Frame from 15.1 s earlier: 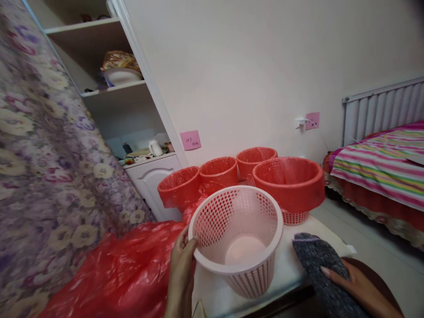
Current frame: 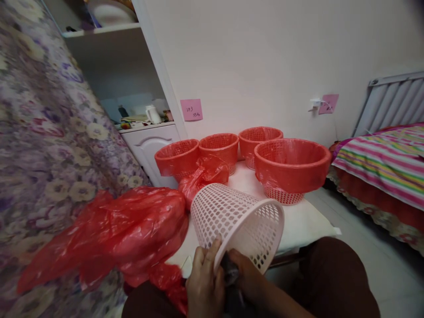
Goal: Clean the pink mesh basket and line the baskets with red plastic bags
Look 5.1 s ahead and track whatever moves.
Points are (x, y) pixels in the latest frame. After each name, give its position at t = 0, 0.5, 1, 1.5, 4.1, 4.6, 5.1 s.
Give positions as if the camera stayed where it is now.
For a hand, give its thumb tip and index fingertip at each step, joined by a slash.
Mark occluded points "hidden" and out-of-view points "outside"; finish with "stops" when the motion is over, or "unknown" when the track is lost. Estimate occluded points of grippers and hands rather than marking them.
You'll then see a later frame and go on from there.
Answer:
pink mesh basket: (237, 228) (238, 230) (239, 224) (239, 230) (245, 230) (247, 227) (244, 235)
dark gray cleaning cloth: (231, 276) (258, 249) (240, 274) (256, 246) hidden hidden (236, 254)
left hand: (214, 265)/(220, 241) (219, 258)/(228, 232) (218, 252)/(227, 229) (219, 273)/(213, 252) (241, 260)/(244, 226) (235, 266)/(241, 244) (214, 283)/(211, 260)
right hand: (229, 272)/(218, 259) (270, 261)/(253, 241) (244, 269)/(235, 266) (269, 258)/(255, 236) unknown

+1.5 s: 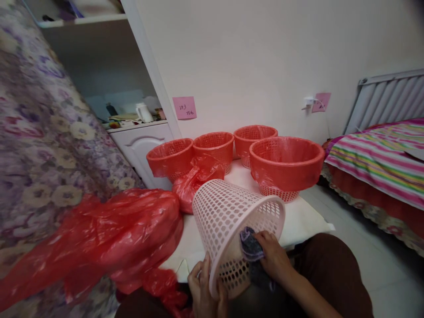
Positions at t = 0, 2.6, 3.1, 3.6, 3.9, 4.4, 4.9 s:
pink mesh basket: (235, 231) (239, 233) (244, 230) (241, 238) (223, 232) (222, 236) (226, 230)
dark gray cleaning cloth: (252, 246) hidden hidden (232, 256) (226, 285) (252, 243) (240, 266)
left hand: (215, 277)/(208, 256) (237, 263)/(240, 228) (231, 270)/(237, 247) (210, 288)/(206, 265) (204, 275)/(210, 250) (207, 266)/(211, 239) (208, 262)/(212, 234)

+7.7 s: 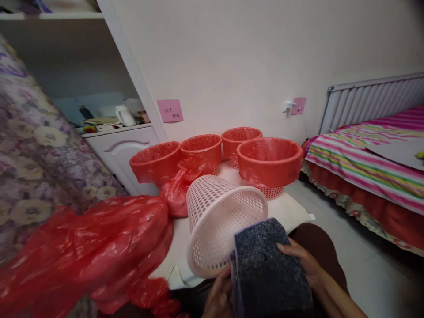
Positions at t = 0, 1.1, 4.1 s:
dark gray cleaning cloth: (270, 269) (257, 285) (256, 294)
left hand: (221, 294)/(232, 270) (217, 271)/(215, 271) (190, 291)/(191, 291)
right hand: (278, 247)/(270, 240) (284, 252)/(276, 248) (292, 232)/(290, 241)

